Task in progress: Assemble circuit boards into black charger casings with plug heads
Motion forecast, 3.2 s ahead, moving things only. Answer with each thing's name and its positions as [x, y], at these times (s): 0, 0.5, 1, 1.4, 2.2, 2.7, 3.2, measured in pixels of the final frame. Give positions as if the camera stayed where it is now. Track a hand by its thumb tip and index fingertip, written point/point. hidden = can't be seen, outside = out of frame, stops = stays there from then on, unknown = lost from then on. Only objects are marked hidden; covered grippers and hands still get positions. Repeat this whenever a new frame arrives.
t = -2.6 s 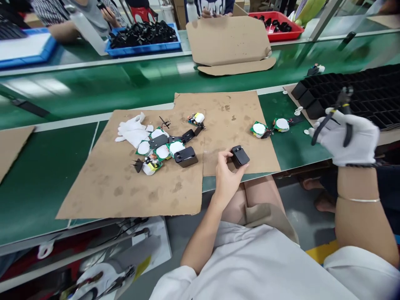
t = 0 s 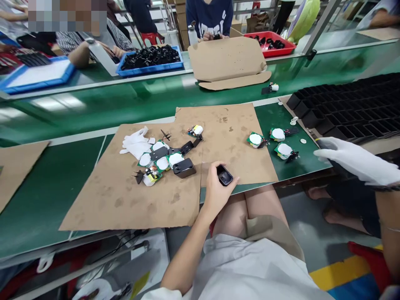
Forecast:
black charger casing: [224, 175] [222, 184] [223, 180] [222, 180] [218, 178] [230, 187] [226, 199]
black and yellow cutting pliers: [326, 148] [251, 118] [255, 119] stops
green circuit board with plug head: [272, 88] [272, 88] [254, 87] [236, 93] [230, 147] hidden [270, 223]
left hand: [235, 177]/[225, 166] [230, 182]/[220, 170] [225, 175]/[214, 167] [227, 176]/[214, 166] [231, 185]/[217, 167] [247, 199]/[226, 173] [241, 211]/[231, 179]
right hand: [315, 152]/[311, 146] [256, 120]/[249, 117] [251, 92]/[254, 88] [236, 105]/[235, 103] [225, 138]/[223, 138] [278, 159]/[267, 152] [261, 234]/[283, 215]

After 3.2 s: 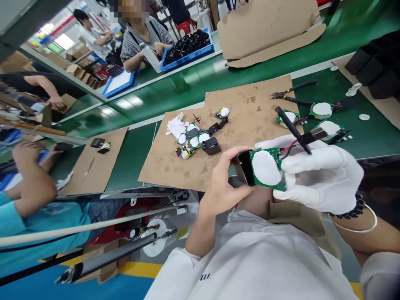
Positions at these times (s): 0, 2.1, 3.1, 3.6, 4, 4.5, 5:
black charger casing: [244, 168] [244, 171] [259, 154] [259, 150] [267, 149] [261, 153] [261, 153]
green circuit board with plug head: [267, 167] hidden [239, 139] hidden hidden hidden hidden
left hand: [258, 182]/[249, 150] [254, 179]/[248, 151] [270, 166]/[261, 143] [271, 163]/[260, 140] [271, 159]/[263, 143] [273, 159]/[255, 141] [272, 157]/[256, 139]

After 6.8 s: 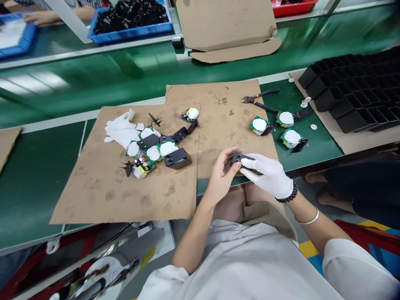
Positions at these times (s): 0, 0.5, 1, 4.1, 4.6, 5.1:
black charger casing: [242, 161] [262, 143] [247, 134] hidden hidden hidden
bunch of empty black casings: hidden hidden hidden [320, 145] [298, 204] [298, 204]
left hand: [241, 162]/[239, 151] [227, 162]/[224, 155] [229, 166]/[234, 165] unknown
right hand: [242, 167]/[236, 164] [264, 139]/[249, 140] [254, 136]/[234, 145] [271, 145]/[279, 138] [218, 138]/[209, 143] [253, 183]/[244, 180]

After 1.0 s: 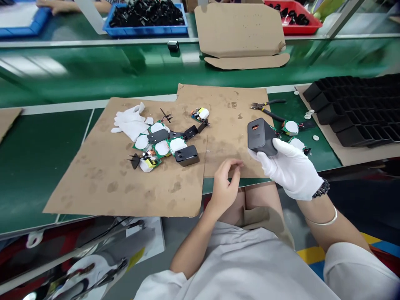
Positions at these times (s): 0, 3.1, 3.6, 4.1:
bunch of empty black casings: hidden [334, 151] [312, 203] [312, 203]
right hand: [268, 139]/[247, 146] [280, 150]/[287, 145] [232, 138]/[223, 142] [261, 185]/[252, 181]

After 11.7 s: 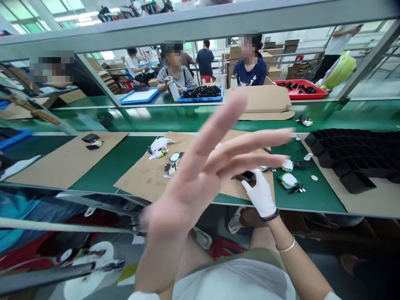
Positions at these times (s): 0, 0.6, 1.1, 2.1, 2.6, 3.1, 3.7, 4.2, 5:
black charger casing: [248, 177] [260, 187] [272, 197] [330, 189] [339, 181] hidden hidden hidden hidden
black charger casing: hidden [227, 171] [227, 171] [227, 171] [227, 171] [227, 171] [227, 171] [230, 175] [233, 179]
green circuit board with plug head: [305, 122] [305, 122] [305, 122] [305, 122] [305, 122] [284, 146] [264, 169] [251, 183] [260, 175]
right hand: [242, 180]/[247, 168] [260, 180]/[247, 184] unknown

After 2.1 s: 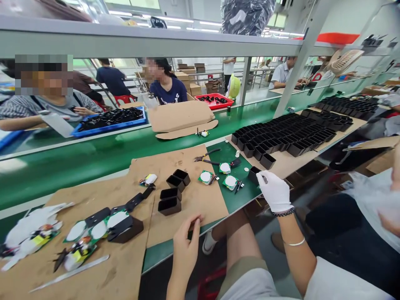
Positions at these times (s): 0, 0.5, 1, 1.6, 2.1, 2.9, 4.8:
black charger casing: [169, 206] [169, 206] [169, 206] [169, 206] [175, 207] [180, 209] [153, 247]
green circuit board with plug head: [203, 133] [203, 133] [203, 158] [203, 183] [200, 202] [199, 192] hidden
left hand: [199, 219]/[201, 217] [197, 213]/[201, 209] [200, 219]/[201, 211] [179, 219]/[163, 216] [182, 209]/[168, 201] [187, 213]/[173, 205] [155, 252]/[148, 244]
right hand: [259, 173]/[258, 177] [194, 124]/[196, 125] unknown

